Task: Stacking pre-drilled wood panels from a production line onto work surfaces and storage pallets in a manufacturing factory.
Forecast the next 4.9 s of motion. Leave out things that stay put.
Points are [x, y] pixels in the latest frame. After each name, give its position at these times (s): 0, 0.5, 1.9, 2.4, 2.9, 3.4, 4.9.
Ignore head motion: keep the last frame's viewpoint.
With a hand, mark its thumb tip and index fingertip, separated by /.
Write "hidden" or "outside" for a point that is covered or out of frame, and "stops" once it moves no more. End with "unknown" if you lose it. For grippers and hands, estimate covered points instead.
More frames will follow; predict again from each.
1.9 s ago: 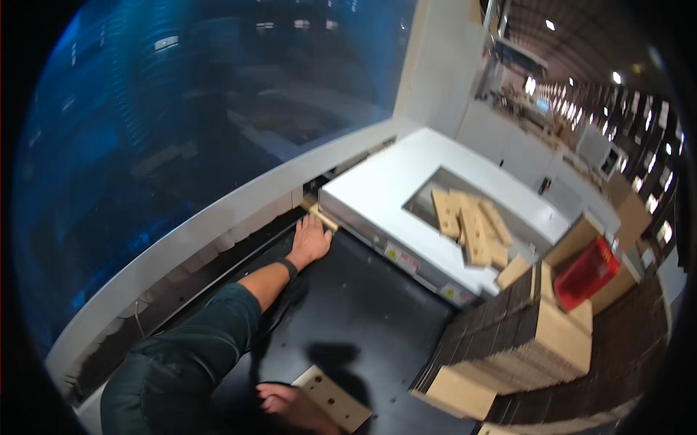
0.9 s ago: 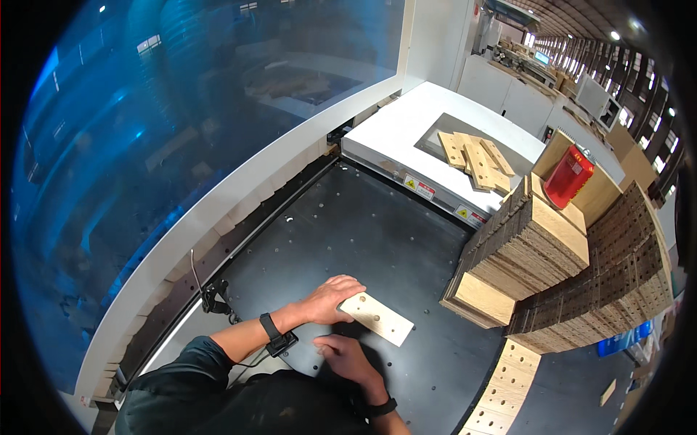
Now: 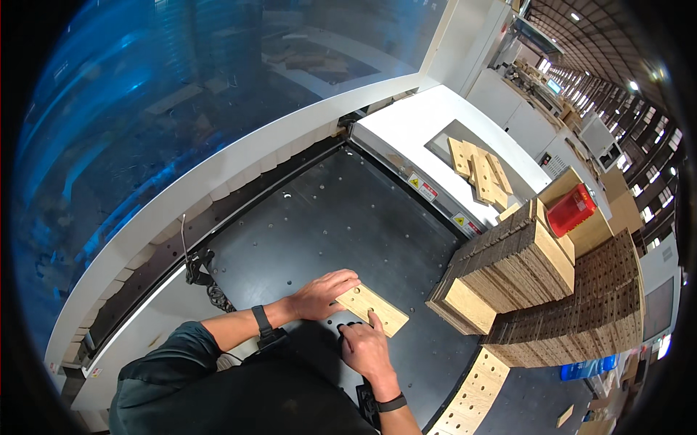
pre-drilled wood panel: [371, 309] [373, 306] [374, 297] stops
right hand: [348, 337]/[343, 330] [345, 327]/[340, 323] [339, 323]/[337, 320] [352, 321]/[348, 313] [349, 320]/[344, 313] [343, 317]/[340, 312] [336, 306]/[338, 313]

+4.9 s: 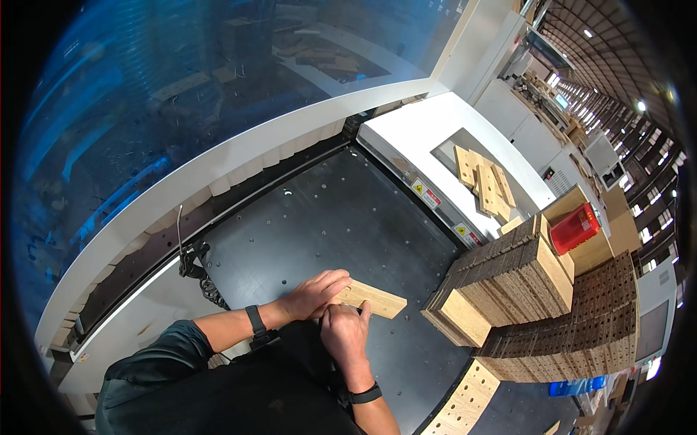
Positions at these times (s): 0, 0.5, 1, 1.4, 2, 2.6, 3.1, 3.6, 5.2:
pre-drilled wood panel: [369, 299] [369, 299] [369, 298] [369, 295] [363, 285] [364, 283] [360, 306] [373, 339] outside
left hand: [339, 305]/[351, 280] [336, 304]/[350, 281] [337, 302]/[350, 280] [340, 298]/[348, 278] [339, 298]/[343, 268] [338, 299]/[343, 270] [335, 321]/[337, 295] [359, 338]/[355, 331] outside
right hand: [330, 309]/[331, 316] [329, 309]/[326, 311] [334, 299]/[333, 303] [347, 296]/[345, 291] [397, 362]/[395, 355] [397, 362]/[395, 355] [387, 391]/[387, 385] [353, 427]/[356, 422] outside

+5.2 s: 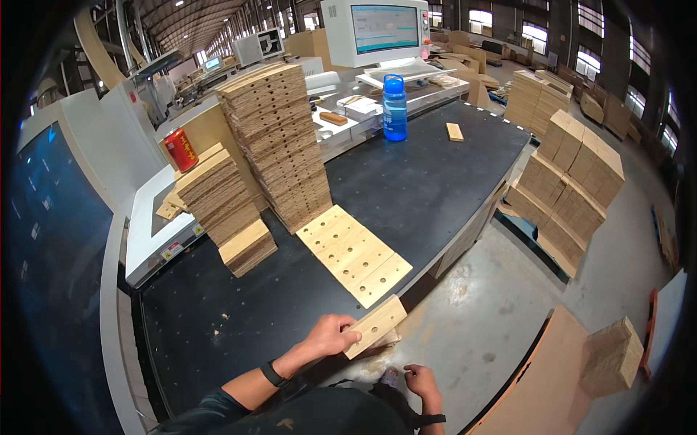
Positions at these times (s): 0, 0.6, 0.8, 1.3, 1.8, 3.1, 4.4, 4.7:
pre-drilled wood panel: [375, 327] [433, 254] [440, 249] [436, 252] [440, 249] [414, 324] [424, 338] [421, 336]
pre-drilled wood panel: [382, 282] hidden hidden hidden hidden [405, 296] [414, 279] [412, 280]
left hand: [359, 335]/[356, 328] [427, 262]/[420, 258] [431, 257]/[424, 254] [429, 255]/[421, 254] [430, 255]/[420, 255] [396, 312]/[395, 292] [410, 272]/[403, 272] [408, 274]/[402, 273]
right hand: [407, 373]/[405, 367] [428, 373]/[425, 367] [436, 374]/[435, 369] [433, 355]/[431, 350] [431, 335]/[429, 329] [430, 316]/[411, 309] [435, 331]/[424, 324] [431, 331]/[420, 324]

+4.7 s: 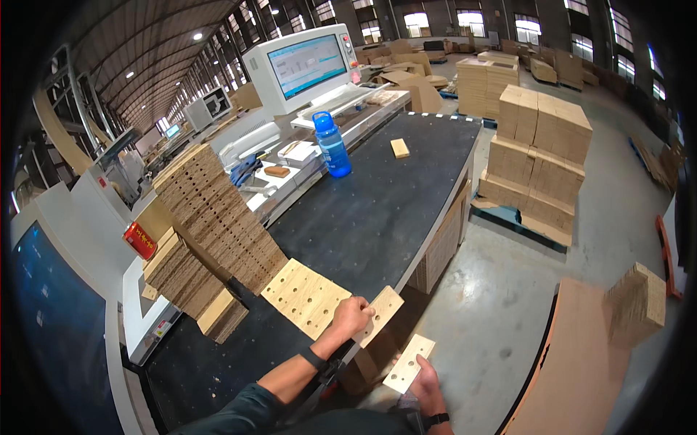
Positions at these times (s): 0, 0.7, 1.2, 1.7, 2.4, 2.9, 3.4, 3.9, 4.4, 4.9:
pre-drilled wood panel: [377, 315] [403, 362] [404, 365] [406, 363] [418, 362] [417, 363] [414, 362] [419, 358] [419, 341] hidden
pre-drilled wood panel: [326, 313] [326, 313] [344, 316] [364, 318] [375, 314] [378, 311] [378, 316] [381, 310] [396, 328] [404, 336]
left hand: [373, 310]/[368, 310] [366, 332]/[367, 330] [351, 339]/[336, 321] [368, 339]/[349, 320] [376, 319]/[362, 318] [373, 312]/[366, 318] [375, 312]/[366, 317] [372, 307]/[366, 312] [385, 327]/[381, 338] [388, 334]/[387, 333]
right hand: [417, 356]/[406, 351] [414, 349]/[398, 343] [410, 352]/[397, 348] [413, 350]/[400, 346] [425, 350]/[414, 345] [424, 352]/[413, 347] [422, 350]/[411, 346] [426, 347]/[416, 343] [433, 327]/[413, 319] [417, 327]/[405, 322]

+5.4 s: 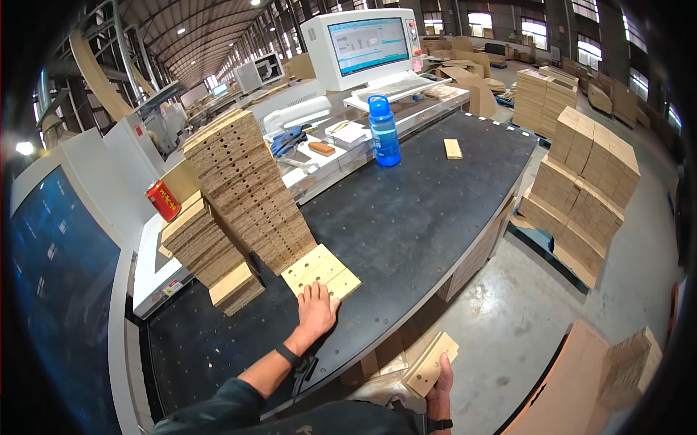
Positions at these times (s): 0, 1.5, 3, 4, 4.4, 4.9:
pre-drilled wood panel: [431, 364] [430, 379] [421, 373] hidden hidden hidden
pre-drilled wood panel: [335, 291] [398, 321] [395, 338] [420, 369] [420, 376] [418, 379]
pre-drilled wood panel: [319, 276] [319, 276] [319, 276] [319, 276] [325, 280] [354, 316]
left hand: [338, 303]/[326, 289] [402, 316]/[394, 316] [396, 329]/[388, 334] [354, 306]/[351, 300] [329, 300]/[319, 288] [352, 325]/[342, 308]
right hand: [446, 355]/[433, 347] [441, 371]/[431, 363] [436, 361]/[430, 351] [434, 359]/[428, 348] [440, 366]/[426, 356] [438, 370]/[427, 359]

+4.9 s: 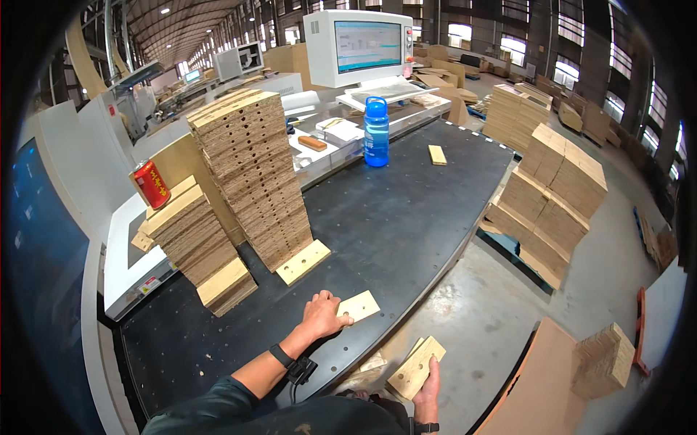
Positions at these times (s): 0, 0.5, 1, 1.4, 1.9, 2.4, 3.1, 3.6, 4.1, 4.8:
pre-drilled wood panel: [417, 369] [421, 379] [434, 379] [434, 389] [427, 386] [424, 388] [421, 383] [418, 374] hidden hidden
pre-drilled wood panel: [352, 311] [368, 329] [379, 333] [391, 318] [391, 316] [390, 327] [385, 324] [397, 333] [406, 360] [428, 372]
left hand: [351, 320]/[337, 303] [370, 337]/[357, 321] [385, 335]/[370, 320] [392, 311]/[382, 313] [394, 310]/[383, 312] [389, 317]/[378, 318] [386, 315]/[375, 314] [395, 320]/[391, 326] [404, 348]/[395, 351] [309, 277]/[299, 268]
right hand: [435, 359]/[421, 349] [438, 369]/[426, 359] [450, 370]/[438, 359] [452, 382]/[440, 371] [446, 381]/[434, 370] [443, 381]/[430, 371] [439, 376]/[429, 366] [434, 365]/[429, 356] [429, 352]/[417, 342] [453, 366]/[438, 353]

